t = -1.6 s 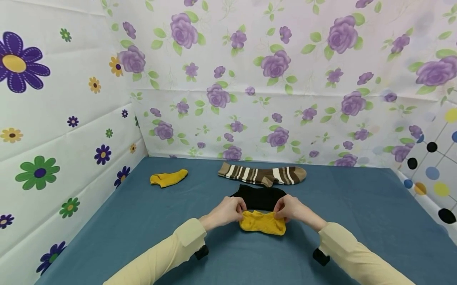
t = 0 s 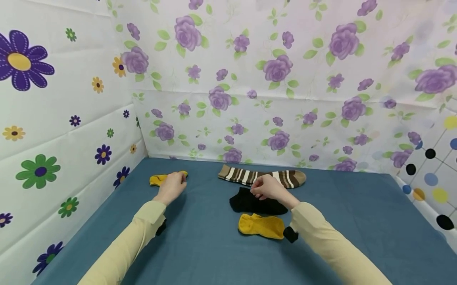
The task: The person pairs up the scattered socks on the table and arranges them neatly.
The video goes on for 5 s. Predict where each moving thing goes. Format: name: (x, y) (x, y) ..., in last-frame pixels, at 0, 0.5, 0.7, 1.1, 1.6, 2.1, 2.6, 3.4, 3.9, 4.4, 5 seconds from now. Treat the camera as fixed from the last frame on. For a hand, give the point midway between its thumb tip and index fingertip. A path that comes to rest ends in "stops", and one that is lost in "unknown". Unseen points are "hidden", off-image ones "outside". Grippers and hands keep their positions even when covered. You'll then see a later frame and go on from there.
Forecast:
yellow ankle sock with dark cuff trim: (164, 180) (164, 180) (164, 180) (170, 178) (171, 179) (171, 179) (182, 184) (180, 189) (178, 189) (184, 196) (188, 195)
left hand: (185, 181) (170, 181) (168, 180) (166, 180) (166, 184) (167, 183) (179, 191) (175, 187) (170, 189) (179, 192) (179, 199)
right hand: (248, 190) (234, 186) (225, 185) (210, 185) (201, 187) (200, 189) (200, 191) (195, 186) (193, 189) (197, 192) (202, 189)

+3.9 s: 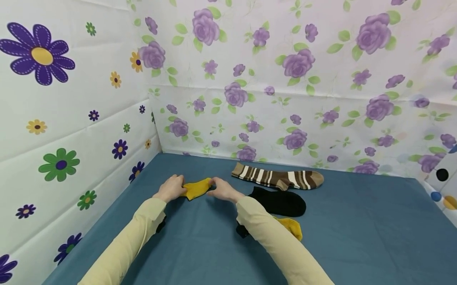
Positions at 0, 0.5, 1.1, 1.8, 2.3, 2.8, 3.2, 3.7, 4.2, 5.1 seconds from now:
yellow ankle sock with dark cuff trim: (196, 188) (202, 196) (206, 196) (207, 199) (207, 199) (212, 197) (215, 193) (222, 190) (234, 187) (256, 187)
left hand: (184, 186) (193, 189) (193, 197) (191, 197) (191, 196) (194, 191) (197, 187) (204, 184) (213, 182) (232, 179)
right hand: (206, 187) (211, 190) (216, 187) (215, 194) (215, 195) (219, 193) (222, 189) (228, 184) (238, 180) (259, 182)

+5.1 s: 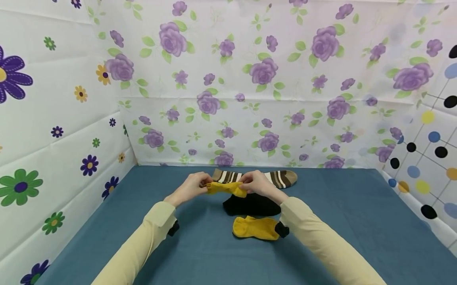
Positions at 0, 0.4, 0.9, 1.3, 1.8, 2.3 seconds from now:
yellow ankle sock with dark cuff trim: (226, 188) (233, 188) (241, 189) (247, 193) (255, 204) (256, 222)
left hand: (209, 185) (215, 184) (223, 184) (230, 187) (235, 198) (236, 213)
right hand: (236, 185) (243, 184) (253, 185) (260, 187) (267, 197) (268, 213)

